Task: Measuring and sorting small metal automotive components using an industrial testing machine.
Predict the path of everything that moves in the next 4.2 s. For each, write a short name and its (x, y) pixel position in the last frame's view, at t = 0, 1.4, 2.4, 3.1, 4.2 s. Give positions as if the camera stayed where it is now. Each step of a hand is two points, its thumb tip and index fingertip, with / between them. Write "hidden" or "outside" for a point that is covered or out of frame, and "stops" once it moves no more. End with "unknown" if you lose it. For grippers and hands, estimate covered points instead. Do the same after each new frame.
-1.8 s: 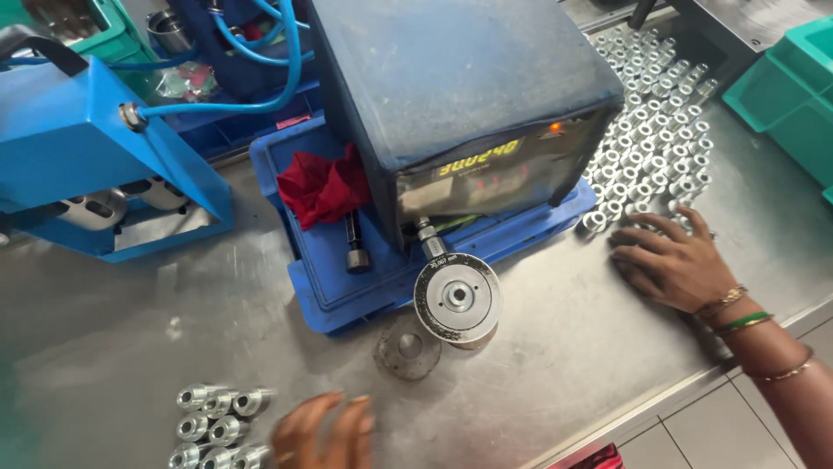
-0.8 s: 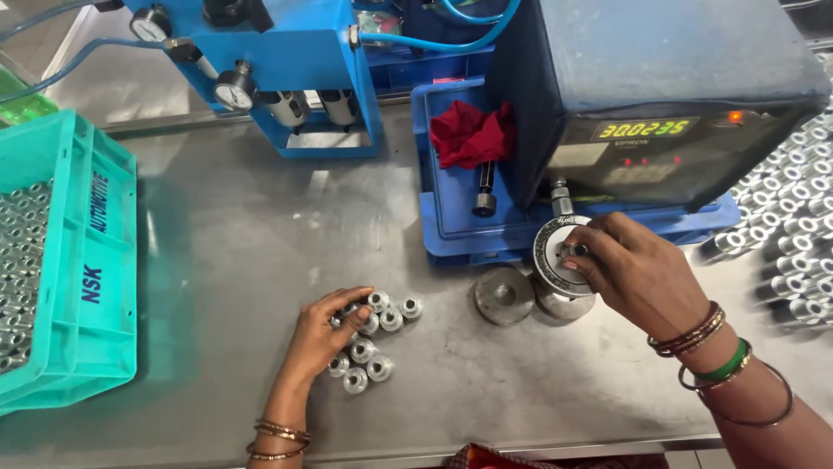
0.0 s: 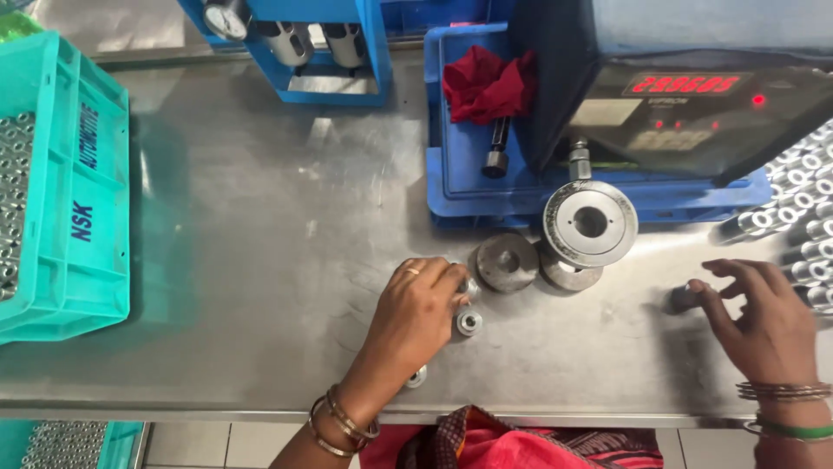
small silver metal bushing: (683, 298) (731, 289) stops
small silver metal bushing: (465, 287) (616, 211) (632, 209) outside (824, 252)
small silver metal bushing: hidden (484, 252) (571, 206) (731, 194) (682, 202)
small silver metal bushing: (467, 322) (467, 322) (467, 322) (467, 322) (489, 330)
left hand: (471, 296)/(467, 276) (491, 248)/(475, 241) (544, 226)/(534, 197) (672, 224)/(680, 188) (500, 336)/(500, 312)
right hand: (696, 285)/(713, 269) (685, 220)/(691, 177) (624, 229)/(642, 205) (832, 257)/outside (649, 228)/(659, 202)

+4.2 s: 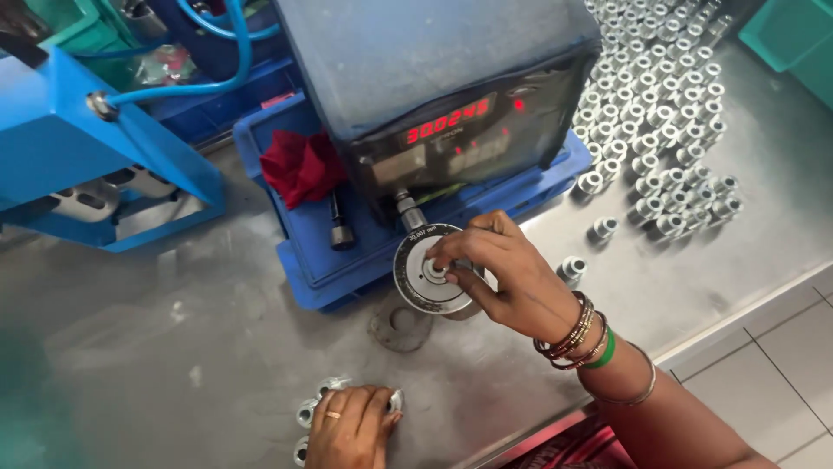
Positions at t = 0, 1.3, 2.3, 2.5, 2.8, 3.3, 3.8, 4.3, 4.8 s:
small silver metal bushing: (437, 268) (618, 255) (605, 253) stops
small silver metal bushing: (392, 401) (438, 267) (428, 263) (428, 267) (437, 258) (528, 309) (523, 313) (515, 318) (505, 325)
small silver metal bushing: hidden hidden (336, 376) (329, 362) (384, 284) (407, 275) (427, 267) (419, 267) (494, 303)
small silver metal bushing: hidden hidden (339, 412) (339, 412) (340, 414) (342, 417) (344, 420) (346, 367) (415, 275)
left hand: (394, 413)/(384, 389) (444, 280)/(442, 251) (329, 389)/(336, 363) (329, 374)/(323, 352) (384, 299)/(372, 272) (434, 279)/(435, 244) (349, 422)/(346, 395) (351, 380)/(337, 355) (428, 284)/(420, 256)
right hand: (448, 278)/(439, 258) (590, 251)/(598, 233) (438, 279)/(442, 262) (433, 281)/(445, 258) (453, 271)/(480, 266) (535, 313)/(527, 292) (441, 281)/(425, 257) (426, 284)/(431, 258) (501, 311)/(521, 293)

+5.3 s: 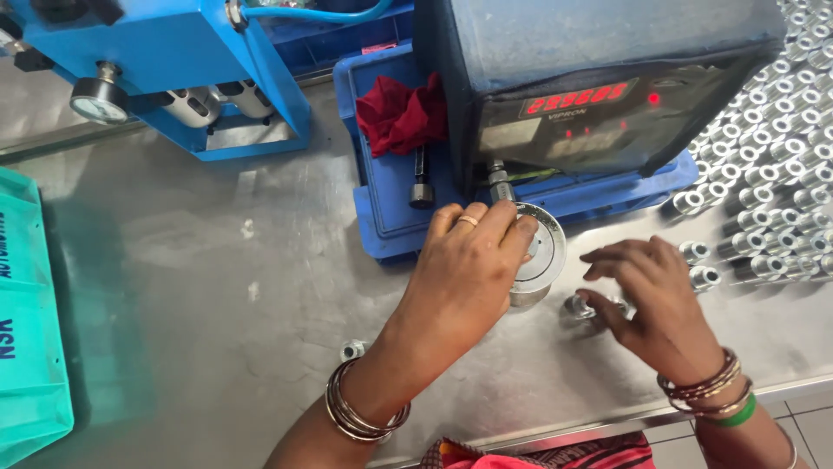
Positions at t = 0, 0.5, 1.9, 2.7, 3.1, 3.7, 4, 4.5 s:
small silver metal bushing: (527, 248) (521, 249) (512, 240) (538, 238) (673, 297) (693, 298) (704, 299) (704, 299)
small silver metal bushing: hidden hidden (363, 370) (444, 348) (520, 250) (524, 247) stops
left hand: (516, 254)/(530, 226) (508, 264)/(517, 227) (387, 439)/(383, 410) (455, 373)/(441, 336) (542, 259)/(531, 229) (530, 259)/(531, 231) stops
right hand: (589, 294)/(594, 276) (535, 259)/(543, 231) (510, 256)/(545, 254) (546, 250)/(592, 255) (673, 305)/(715, 310) (636, 287)/(652, 274) (591, 291)/(600, 277) (593, 287)/(600, 278)

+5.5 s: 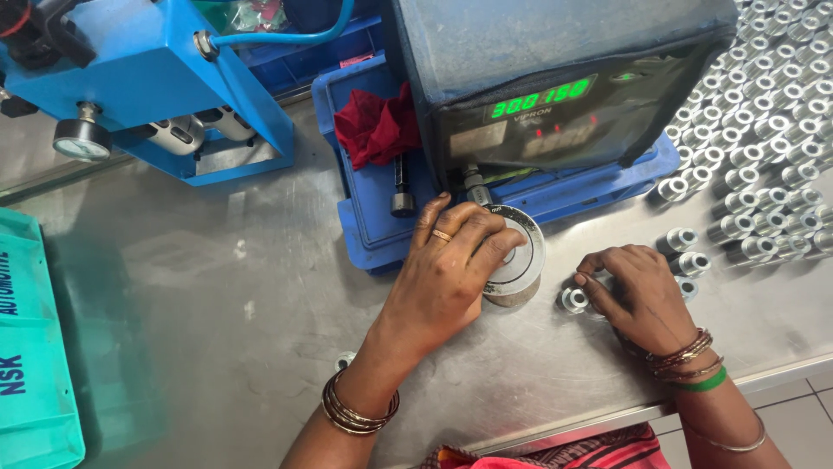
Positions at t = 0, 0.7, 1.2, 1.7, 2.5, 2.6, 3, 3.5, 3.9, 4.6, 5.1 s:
small silver metal bushing: hidden hidden hidden hidden hidden hidden hidden hidden (351, 390) (454, 385) (487, 250)
small silver metal bushing: hidden hidden hidden hidden hidden hidden hidden hidden hidden (470, 387) (520, 324)
left hand: (488, 258)/(516, 236) (484, 259)/(512, 244) (482, 263)/(513, 249) (485, 261)/(506, 253) (488, 258)/(506, 254) (486, 259)/(506, 254) (559, 360)/(577, 354) (401, 375)/(369, 334) (367, 435)/(307, 380) (380, 440)/(362, 391) (393, 424)/(381, 386)
right hand: (579, 282)/(585, 274) (579, 282)/(585, 274) (580, 283)/(586, 274) (582, 284)/(586, 275) (582, 283)/(588, 275) (582, 283)/(588, 274) (583, 281)/(587, 273) (556, 338)/(552, 323) (370, 403)/(312, 366) (442, 414)/(443, 374) (475, 288)/(493, 239)

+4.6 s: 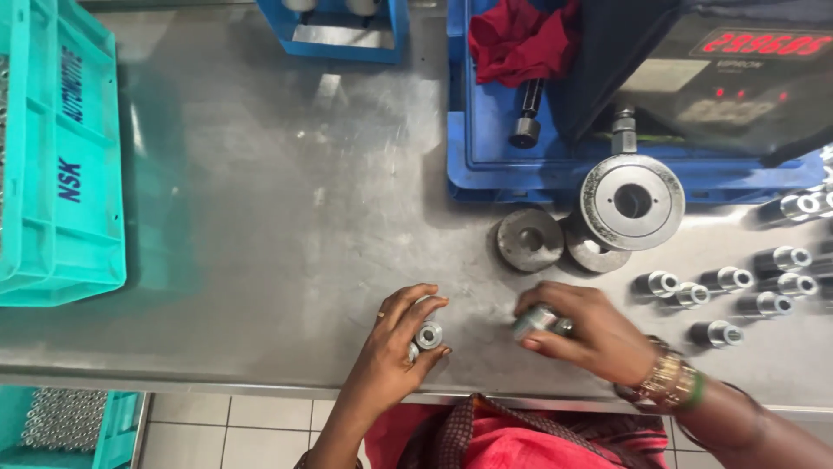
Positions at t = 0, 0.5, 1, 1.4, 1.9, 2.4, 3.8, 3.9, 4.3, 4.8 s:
small silver metal bushing: (535, 322) (628, 193) (628, 203) (627, 202) (626, 198) (682, 215) hidden hidden hidden hidden
small silver metal bushing: (561, 326) (640, 276) (734, 217) (702, 220) (731, 233) (764, 246) (621, 198) stops
left hand: (447, 355)/(444, 303) (463, 344)/(464, 303) (466, 345)/(465, 308) (465, 341)/(466, 304) (462, 341)/(464, 303) (461, 340)/(462, 303) (466, 341)/(469, 302) stops
right hand: (527, 343)/(528, 309) (613, 226)/(647, 180) (696, 201)/(702, 172) (661, 214)/(667, 192) (631, 218)/(640, 182) (693, 244)/(706, 204) (611, 218)/(607, 192) (625, 217)/(627, 177) (619, 214)/(623, 184) (615, 209)/(635, 187)

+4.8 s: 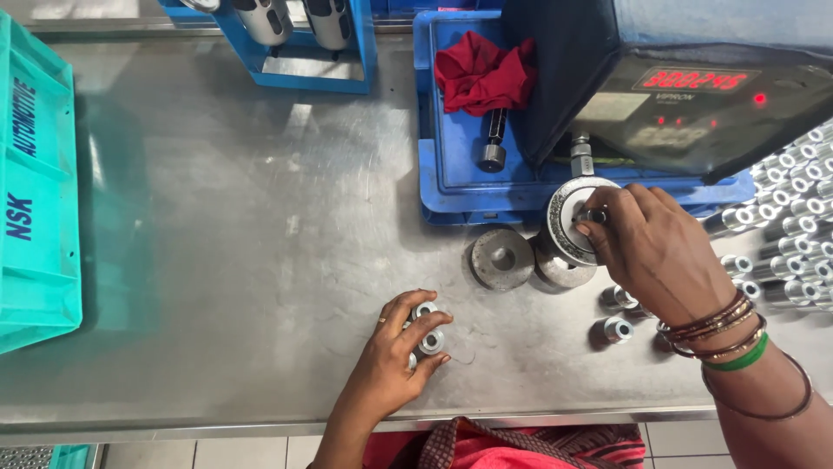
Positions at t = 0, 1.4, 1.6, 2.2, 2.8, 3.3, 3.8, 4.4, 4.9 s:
small silver metal bushing: hidden (468, 350) (475, 347) (489, 356) (601, 217) (597, 219) (598, 221) (587, 224) (590, 220)
small silver metal bushing: hidden hidden hidden (516, 364) (638, 238) (638, 237) (645, 237) (662, 235) (633, 234)
right hand: (581, 228)/(598, 208) (465, 376)/(463, 337) (470, 367)/(471, 332) (490, 374)/(487, 332) (588, 243)/(612, 199) (592, 245)/(610, 199) (600, 246)/(599, 199) (607, 237)/(610, 199) (589, 237)/(604, 207)

